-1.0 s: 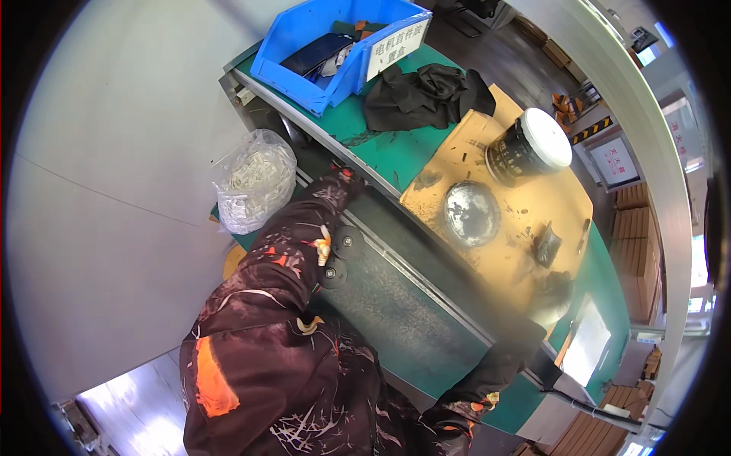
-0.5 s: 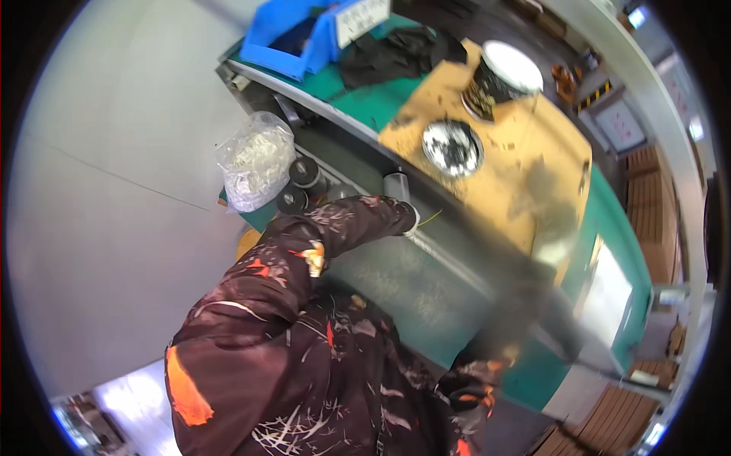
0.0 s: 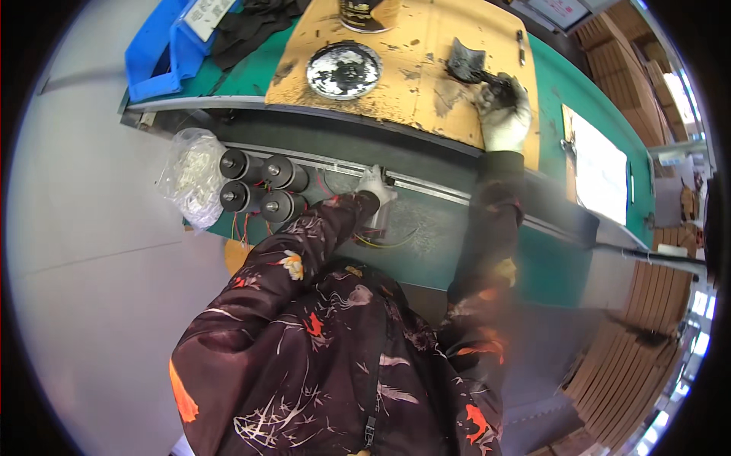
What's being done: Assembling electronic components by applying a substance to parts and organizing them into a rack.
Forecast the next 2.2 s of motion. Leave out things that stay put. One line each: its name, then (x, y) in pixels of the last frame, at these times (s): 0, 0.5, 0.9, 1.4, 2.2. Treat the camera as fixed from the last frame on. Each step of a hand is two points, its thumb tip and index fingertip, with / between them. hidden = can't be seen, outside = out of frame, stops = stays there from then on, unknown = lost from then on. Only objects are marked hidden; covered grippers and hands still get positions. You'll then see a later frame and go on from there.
cylindrical motor with wires: (379, 207) (404, 204) (411, 202) (417, 204) (417, 206)
small black applicator brush: (496, 81) (495, 81) (494, 84) (418, 47) (427, 172)
left hand: (394, 194)/(377, 166) (411, 218)/(410, 193) (405, 220)/(393, 185) (328, 228)/(327, 222) (324, 241)/(324, 239)
right hand: (519, 83)/(504, 79) (520, 84)/(504, 78) (515, 82)/(500, 78) (419, 35)/(424, 36) (429, 162)/(435, 164)

